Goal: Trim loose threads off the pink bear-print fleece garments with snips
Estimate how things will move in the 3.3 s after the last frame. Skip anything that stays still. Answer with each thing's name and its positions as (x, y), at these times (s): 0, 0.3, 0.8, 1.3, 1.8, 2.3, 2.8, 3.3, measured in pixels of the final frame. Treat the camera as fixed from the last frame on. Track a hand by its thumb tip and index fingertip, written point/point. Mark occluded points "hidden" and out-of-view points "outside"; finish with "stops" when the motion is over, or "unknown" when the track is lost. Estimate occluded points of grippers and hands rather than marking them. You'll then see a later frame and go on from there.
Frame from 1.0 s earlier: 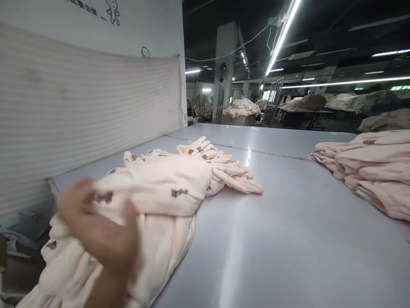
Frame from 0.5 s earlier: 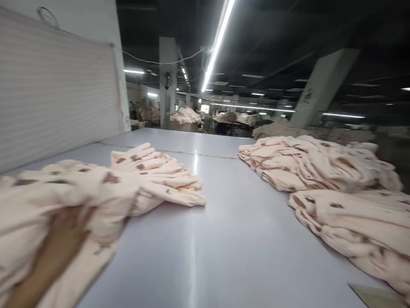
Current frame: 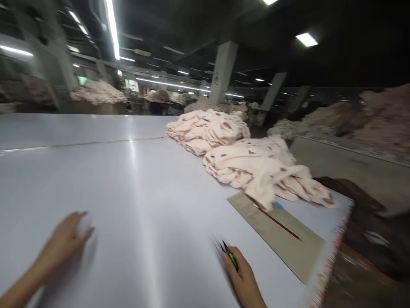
green thread snips: (230, 256) (292, 234) (294, 220) (290, 220) stops
red and black pencil: (279, 223) (279, 223) (279, 223) (298, 225) (297, 216) stops
right hand: (225, 254)/(225, 253) (284, 233)/(285, 230) (289, 224)/(289, 218) (295, 232)/(301, 240) (266, 212)/(268, 224) (265, 217)/(273, 231) stops

